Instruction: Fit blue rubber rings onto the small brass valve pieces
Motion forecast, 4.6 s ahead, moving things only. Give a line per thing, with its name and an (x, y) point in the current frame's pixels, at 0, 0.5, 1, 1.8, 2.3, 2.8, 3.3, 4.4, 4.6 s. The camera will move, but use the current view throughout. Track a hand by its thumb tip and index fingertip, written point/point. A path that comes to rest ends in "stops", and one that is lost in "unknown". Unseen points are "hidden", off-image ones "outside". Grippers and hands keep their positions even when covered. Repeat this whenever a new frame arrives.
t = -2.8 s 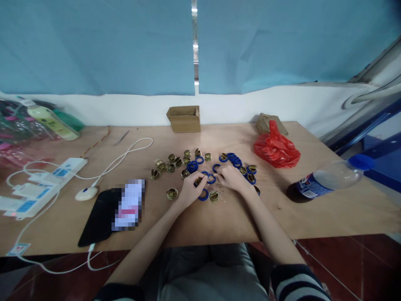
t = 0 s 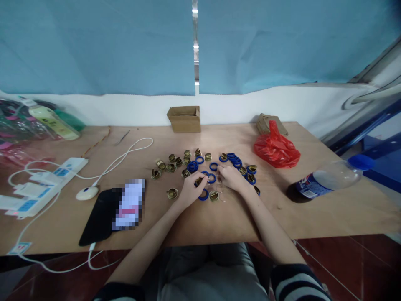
right hand: (220, 175)/(218, 173) (219, 175)/(217, 174) (219, 176)/(218, 178) (220, 176)/(217, 178) (215, 173)/(216, 176) (216, 170)/(216, 173) (221, 166)/(218, 167) (217, 172)/(214, 171) (215, 172)/(215, 174)

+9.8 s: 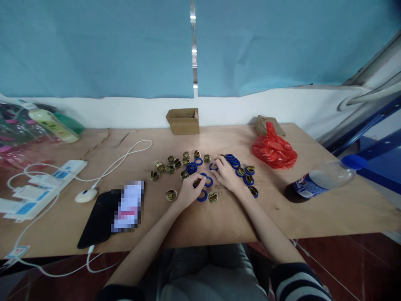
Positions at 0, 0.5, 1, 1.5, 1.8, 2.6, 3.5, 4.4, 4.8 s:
right hand: (213, 169)/(212, 167) (213, 169)/(212, 164) (213, 170)/(212, 166) (212, 172)/(210, 164) (208, 173)/(212, 171) (208, 174)/(214, 175) (208, 173)/(213, 176) (216, 164)/(218, 166) (214, 170)/(218, 175)

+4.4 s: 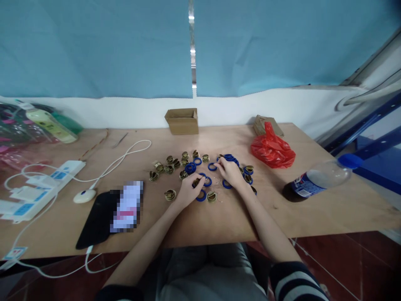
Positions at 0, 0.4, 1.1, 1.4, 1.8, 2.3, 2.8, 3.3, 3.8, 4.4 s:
brass valve piece with blue ring: (195, 182) (196, 182) (196, 182) (196, 180) (199, 178) (202, 180) stops
left hand: (204, 178)/(204, 183) (204, 178)/(204, 183) (204, 178)/(204, 182) (203, 177)/(204, 180) (205, 182)/(204, 175) (202, 183)/(203, 172) (202, 182)/(203, 173) (202, 182)/(205, 169) (201, 182)/(205, 170) (201, 183)/(206, 172)
right hand: (215, 164)/(217, 166) (213, 169)/(217, 174) (207, 172)/(208, 179) (210, 170)/(207, 173) (211, 169)/(213, 172) (207, 173)/(210, 175) (204, 178)/(207, 179) (202, 179)/(209, 180) (209, 172)/(212, 174) (204, 180)/(209, 179)

